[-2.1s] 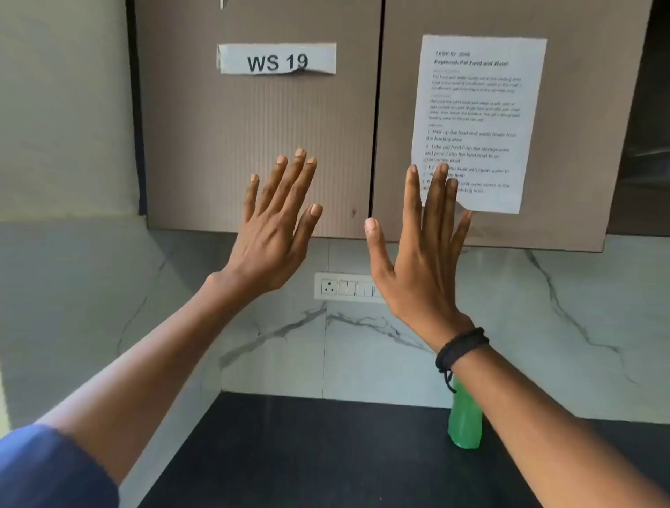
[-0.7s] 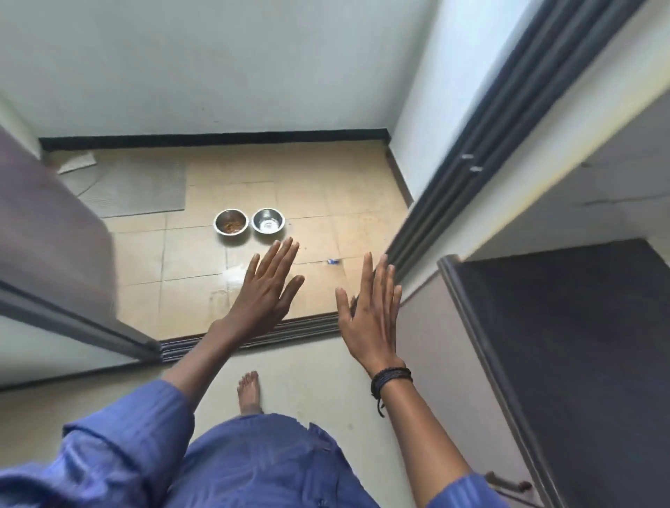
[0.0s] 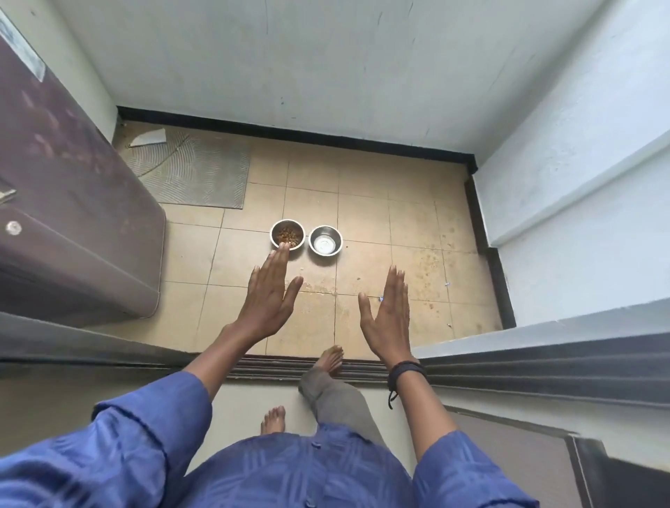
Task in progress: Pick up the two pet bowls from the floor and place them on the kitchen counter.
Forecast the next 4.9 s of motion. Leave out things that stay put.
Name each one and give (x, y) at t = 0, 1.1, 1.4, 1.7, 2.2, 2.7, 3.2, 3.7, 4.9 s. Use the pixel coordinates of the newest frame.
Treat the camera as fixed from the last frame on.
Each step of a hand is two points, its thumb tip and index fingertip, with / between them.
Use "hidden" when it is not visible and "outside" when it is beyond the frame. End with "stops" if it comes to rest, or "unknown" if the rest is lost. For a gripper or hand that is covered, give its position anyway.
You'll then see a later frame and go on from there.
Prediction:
steel pet bowl with kibble: (287, 235) (287, 235) (287, 234) (288, 229) (302, 200) (361, 189) (439, 345) outside outside
steel pet bowl with water: (326, 241) (326, 241) (326, 242) (329, 243) (351, 221) (414, 253) (501, 482) outside outside
left hand: (298, 277)/(285, 244) (280, 240)/(268, 242) (282, 241)/(280, 244) (280, 239)/(278, 235) (287, 209)/(286, 206) (331, 191)/(340, 187) (401, 334)/(409, 330) outside outside
right hand: (363, 294)/(394, 265) (326, 245)/(339, 248) (327, 252)/(331, 252) (331, 255)/(337, 250) (349, 242)/(356, 234) (398, 281)/(415, 275) outside outside outside

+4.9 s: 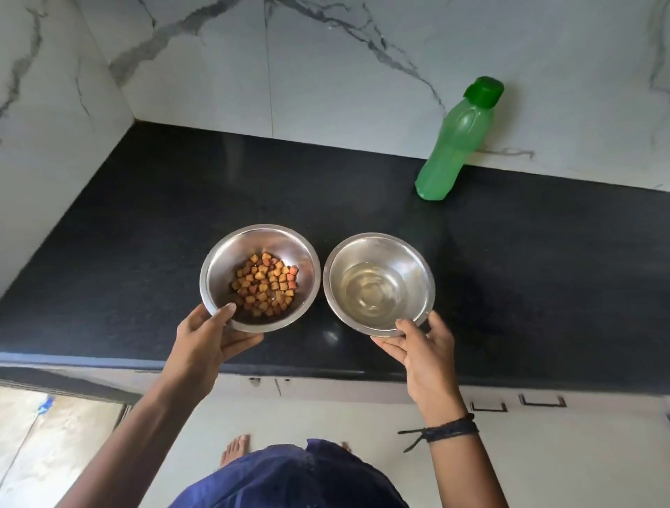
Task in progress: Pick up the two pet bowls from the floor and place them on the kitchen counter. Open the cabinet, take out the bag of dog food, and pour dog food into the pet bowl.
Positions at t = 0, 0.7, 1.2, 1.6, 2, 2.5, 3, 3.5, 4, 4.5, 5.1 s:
steel pet bowl with kibble: (261, 279) (311, 266) (303, 266) (302, 265) (305, 262) (305, 254) stops
steel pet bowl with water: (379, 284) (413, 268) (405, 266) (406, 266) (404, 266) (403, 256) stops
left hand: (233, 305)/(235, 296) (290, 290)/(278, 286) (282, 287)/(271, 283) (275, 286)/(272, 287) (282, 289)/(271, 280) (275, 251)/(242, 237) outside outside outside unknown
right hand: (397, 322)/(401, 301) (428, 299)/(435, 281) (416, 294)/(425, 278) (415, 294)/(425, 283) (415, 294)/(442, 282) (442, 263)/(493, 252) outside unknown

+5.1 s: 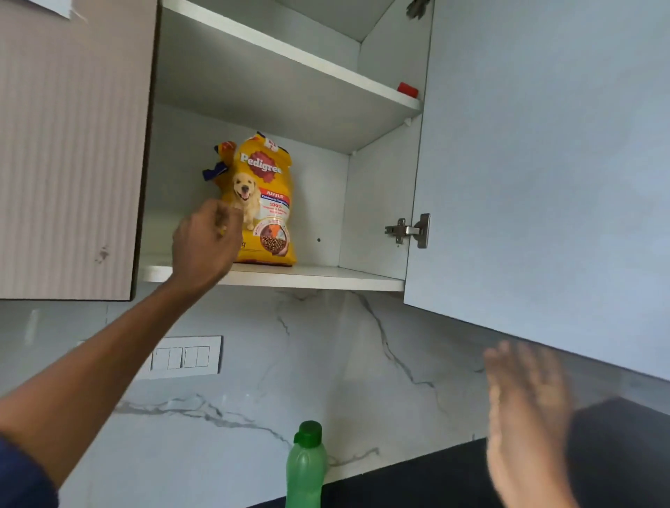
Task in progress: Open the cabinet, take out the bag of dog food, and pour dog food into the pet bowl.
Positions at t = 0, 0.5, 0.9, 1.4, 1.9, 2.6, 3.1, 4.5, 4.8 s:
yellow Pedigree dog food bag: (259, 202) (259, 202) (257, 210) (266, 211) (219, 330) outside outside hidden hidden
left hand: (236, 203)/(231, 214) (212, 218)/(192, 203) (212, 217)/(199, 207) (255, 221)/(203, 203) (193, 388)/(149, 321) outside unknown
right hand: (488, 346)/(531, 331) (260, 201)/(295, 189) (244, 192)/(285, 204) (265, 206)/(289, 199) (242, 312)/(258, 295) outside outside unknown

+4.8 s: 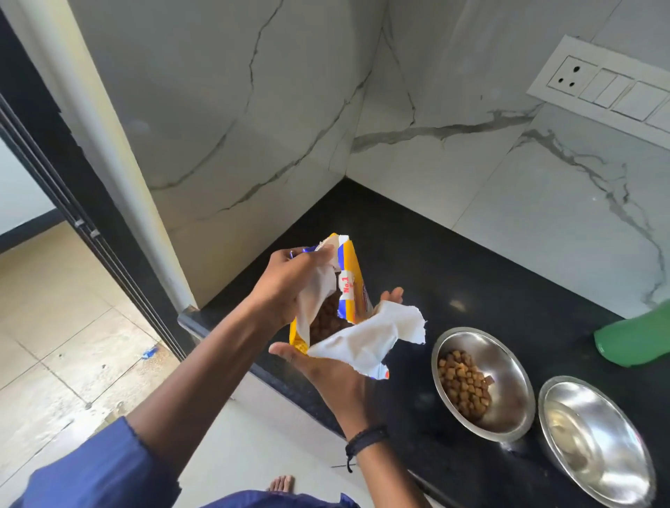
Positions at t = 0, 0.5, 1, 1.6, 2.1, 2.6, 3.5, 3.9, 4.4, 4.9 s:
yellow Pedigree dog food bag: (333, 312) (425, 339) (639, 435) (664, 491) (637, 482) (630, 491) (624, 490) (629, 489) (637, 489) (634, 490)
left hand: (336, 247)/(333, 267) (360, 164)/(379, 199) (544, 364)/(541, 361) (539, 430)/(582, 457) (505, 429)/(563, 459) (550, 456)/(584, 478) (545, 450)/(595, 486) (547, 449)/(585, 477) (547, 453)/(575, 483) (534, 441)/(592, 477)
right hand: (274, 349)/(317, 308) (435, 307)/(452, 279) (651, 360)/(655, 313) (629, 402)/(641, 398) (593, 394)/(601, 390) (557, 403)/(554, 389) (557, 405)/(559, 399) (565, 407)/(579, 402) (571, 406)/(581, 397) (568, 413)/(578, 404)

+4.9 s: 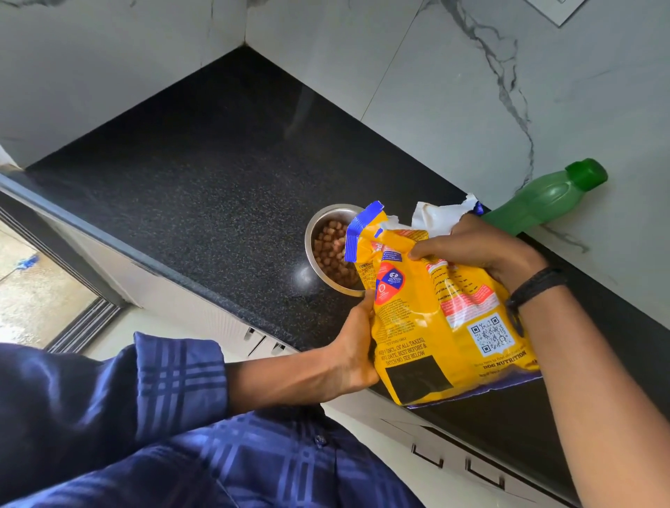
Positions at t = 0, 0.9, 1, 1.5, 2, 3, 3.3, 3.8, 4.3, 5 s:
yellow Pedigree dog food bag: (442, 308) (449, 311) (452, 310) (451, 309) (459, 309) (459, 314) (468, 312) (471, 311) (472, 310) (462, 318)
left hand: (383, 289)/(419, 309) (406, 302)/(427, 316) (405, 302)/(425, 316) (409, 299)/(434, 314) (412, 300)/(433, 314) (415, 304)/(436, 318) (388, 289)/(434, 308) (423, 310)/(439, 317) (412, 292)/(442, 308) (424, 312)/(444, 325)
right hand: (406, 255)/(417, 250) (409, 256)/(418, 244) (417, 256)/(422, 243) (400, 248)/(408, 242) (424, 257)/(430, 242) (420, 259)/(427, 245) (435, 257)/(444, 243) (424, 252)/(430, 244) (438, 253)/(450, 243) (408, 263)/(416, 252)

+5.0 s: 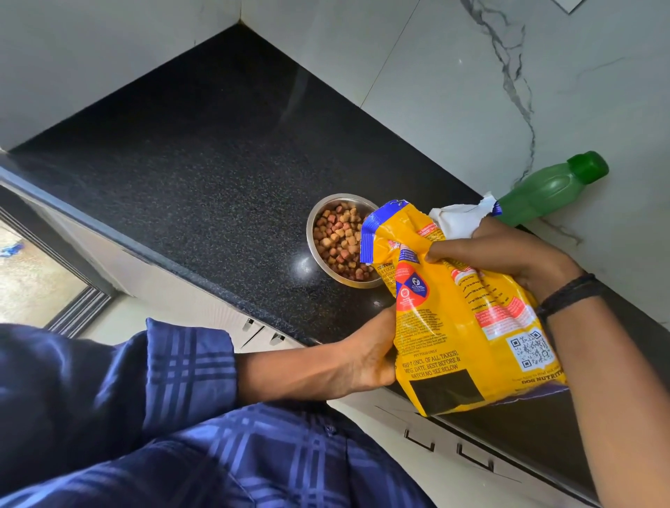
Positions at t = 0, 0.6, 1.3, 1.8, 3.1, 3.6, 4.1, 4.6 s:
yellow Pedigree dog food bag: (467, 311) (470, 301) (474, 305) (476, 311) (472, 289) (483, 302) (479, 312) (486, 311)
left hand: (428, 304)/(448, 317) (421, 294)/(442, 306) (421, 294)/(443, 306) (431, 302)/(450, 315) (425, 279)/(448, 291) (433, 296)/(448, 300) (438, 301)/(456, 315) (431, 306)/(454, 315)
right hand: (414, 255)/(421, 244) (429, 237)/(440, 228) (443, 248)/(451, 231) (426, 252)/(432, 240) (435, 230)/(446, 217) (449, 243)/(462, 235) (431, 259)/(435, 245) (440, 259)/(460, 242)

